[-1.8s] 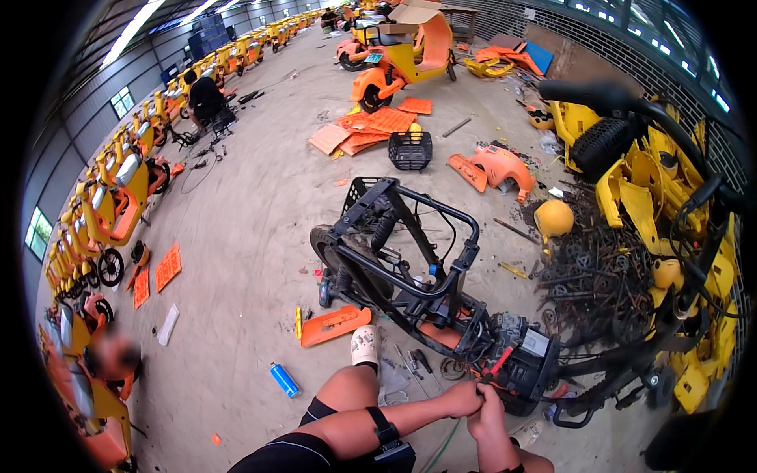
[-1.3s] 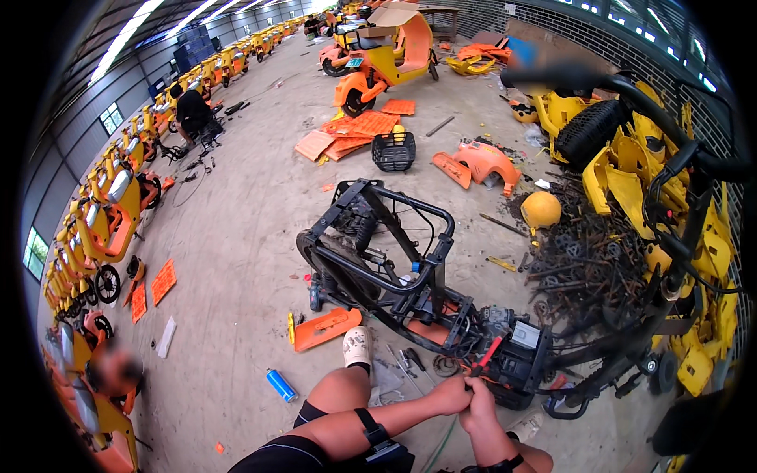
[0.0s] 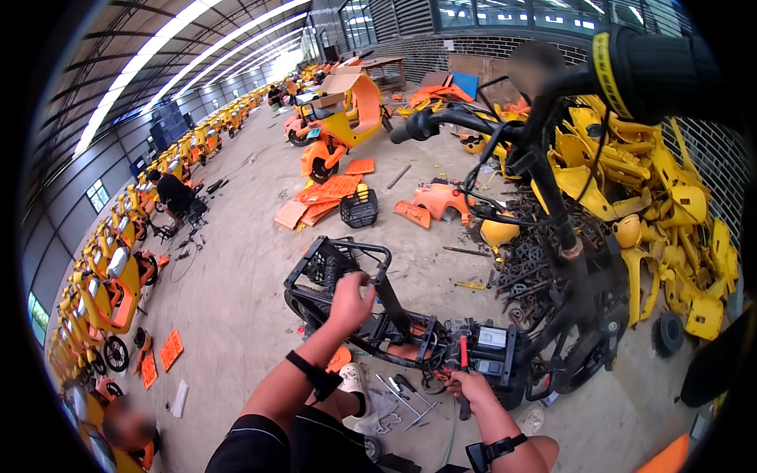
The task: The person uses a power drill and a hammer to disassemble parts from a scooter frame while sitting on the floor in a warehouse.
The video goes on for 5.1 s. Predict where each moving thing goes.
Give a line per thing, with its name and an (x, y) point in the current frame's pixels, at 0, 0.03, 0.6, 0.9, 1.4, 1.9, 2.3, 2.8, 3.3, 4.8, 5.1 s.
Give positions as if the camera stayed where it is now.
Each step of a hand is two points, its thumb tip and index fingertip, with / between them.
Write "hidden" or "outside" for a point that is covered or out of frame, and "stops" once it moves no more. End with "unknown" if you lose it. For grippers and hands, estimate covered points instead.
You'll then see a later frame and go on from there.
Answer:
claw hammer with red and black handle: (464, 364) (465, 365) (470, 370) (467, 370) (473, 355) (465, 362) (450, 360) (453, 360) (437, 365) (444, 341) (440, 370)
right hand: (454, 374)/(450, 377) (455, 374)/(451, 378) (460, 375)/(456, 382) (460, 373)/(455, 381) (461, 361)/(457, 368) (452, 370)/(448, 373) (447, 351)/(439, 359) (461, 348)/(449, 356) (432, 356)/(419, 367) (428, 367)/(430, 357) (431, 379)/(444, 374)

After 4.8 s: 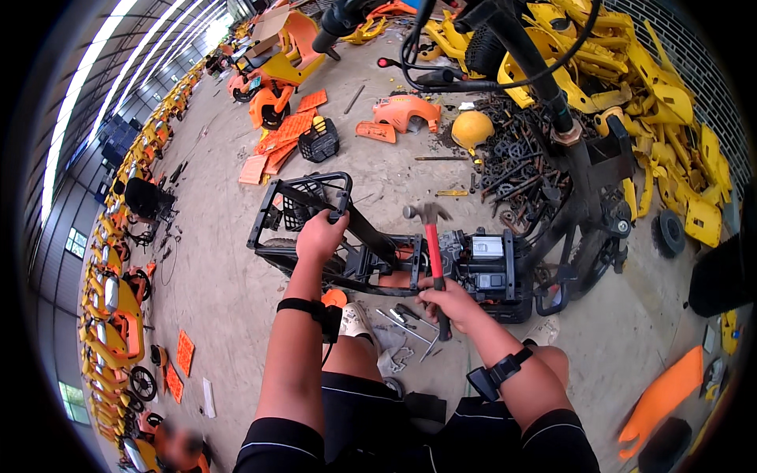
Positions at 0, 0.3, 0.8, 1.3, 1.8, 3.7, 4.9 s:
claw hammer with red and black handle: (435, 263) (440, 294) (438, 265) (464, 267) (460, 258) (478, 217) (540, 235)
right hand: (424, 296)/(424, 284) (432, 306)/(445, 297) (434, 295)/(439, 280) (453, 293)/(464, 285) (448, 288)/(463, 269) (458, 258)/(460, 261) (507, 239)/(507, 238)

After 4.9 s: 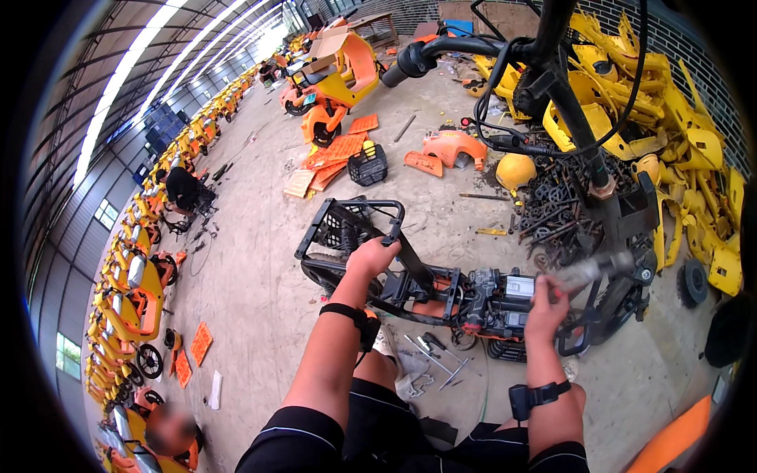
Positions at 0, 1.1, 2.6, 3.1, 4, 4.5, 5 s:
claw hammer with red and black handle: (570, 278) (568, 298) (564, 306) (568, 305) (564, 310) (552, 294) (593, 292)
right hand: (541, 279)/(541, 279) (542, 280)/(532, 283) (537, 293)/(527, 295) (538, 293)/(525, 291) (536, 293)/(525, 302) (516, 290)/(512, 297) (561, 281)/(558, 281)

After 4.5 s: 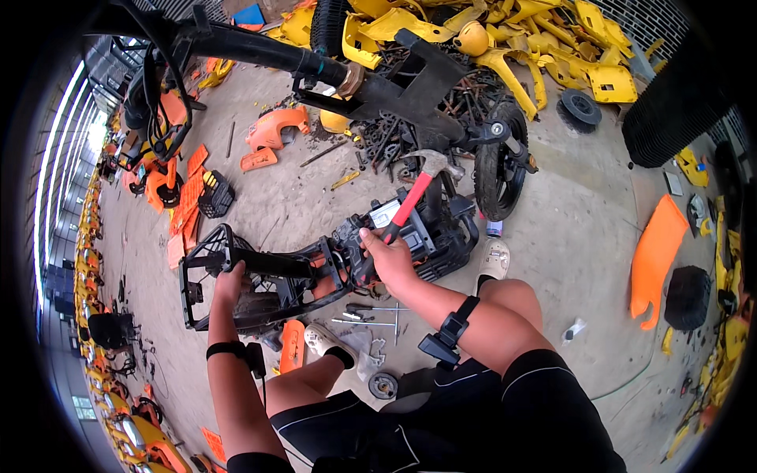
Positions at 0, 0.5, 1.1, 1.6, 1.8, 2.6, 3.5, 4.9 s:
claw hammer with red and black handle: (405, 210) (442, 183) (467, 176) (499, 174) (493, 175) (503, 176) (532, 139) (544, 157)
left hand: (241, 260)/(247, 275) (241, 263)/(245, 277) (246, 258)/(250, 274) (250, 256)/(254, 272) (250, 258)/(254, 270) (243, 263)/(243, 267) (246, 263)/(238, 265) (251, 282)/(240, 277)
right hand: (363, 231)/(366, 239) (398, 196)/(396, 197) (436, 196)/(436, 199) (484, 197)/(485, 203) (488, 196)/(485, 204) (496, 185)/(494, 212) (526, 153)/(489, 182) (502, 165)/(491, 181)

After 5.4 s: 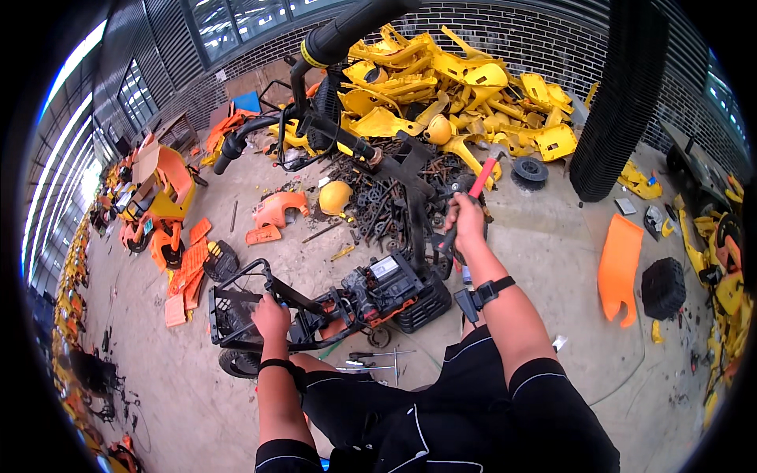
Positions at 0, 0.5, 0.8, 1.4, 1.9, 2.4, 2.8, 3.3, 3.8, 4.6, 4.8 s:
claw hammer with red and black handle: (477, 189) (445, 172) (450, 172) (441, 178) (431, 191) (435, 202) (425, 301) (427, 306) (424, 308) (416, 317) (406, 327)
left hand: (280, 307)/(272, 303) (280, 307)/(271, 302) (281, 307)/(271, 302) (280, 306)/(272, 303) (281, 306)/(272, 302) (278, 306)/(271, 303) (281, 306)/(272, 302) (279, 307)/(272, 303) (156, 365)/(177, 370) unknown
right hand: (456, 196)/(451, 206) (440, 199)/(442, 198) (439, 195)/(436, 194) (440, 199)/(448, 203) (443, 205)/(456, 201) (443, 216)/(459, 215) (421, 305)/(428, 316) (421, 314)/(425, 317) (421, 313)/(425, 317) (414, 321)/(419, 324) (406, 330)/(412, 334)

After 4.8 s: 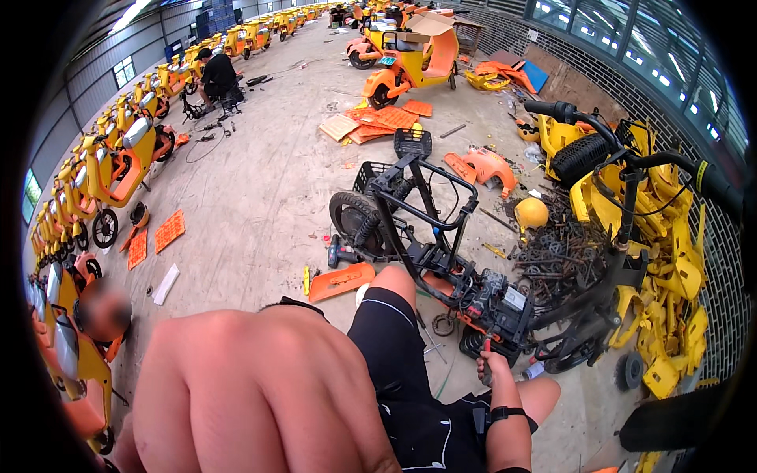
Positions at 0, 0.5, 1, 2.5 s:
claw hammer with red and black handle: (487, 350) (500, 358) (502, 359) (495, 357)
left hand: outside/(213, 449) (165, 459)/(227, 430) (198, 411)/(235, 410) outside/(235, 440)
right hand: (484, 352)/(483, 359) (495, 360)/(494, 366) (499, 362)/(499, 368) (491, 358)/(491, 368)

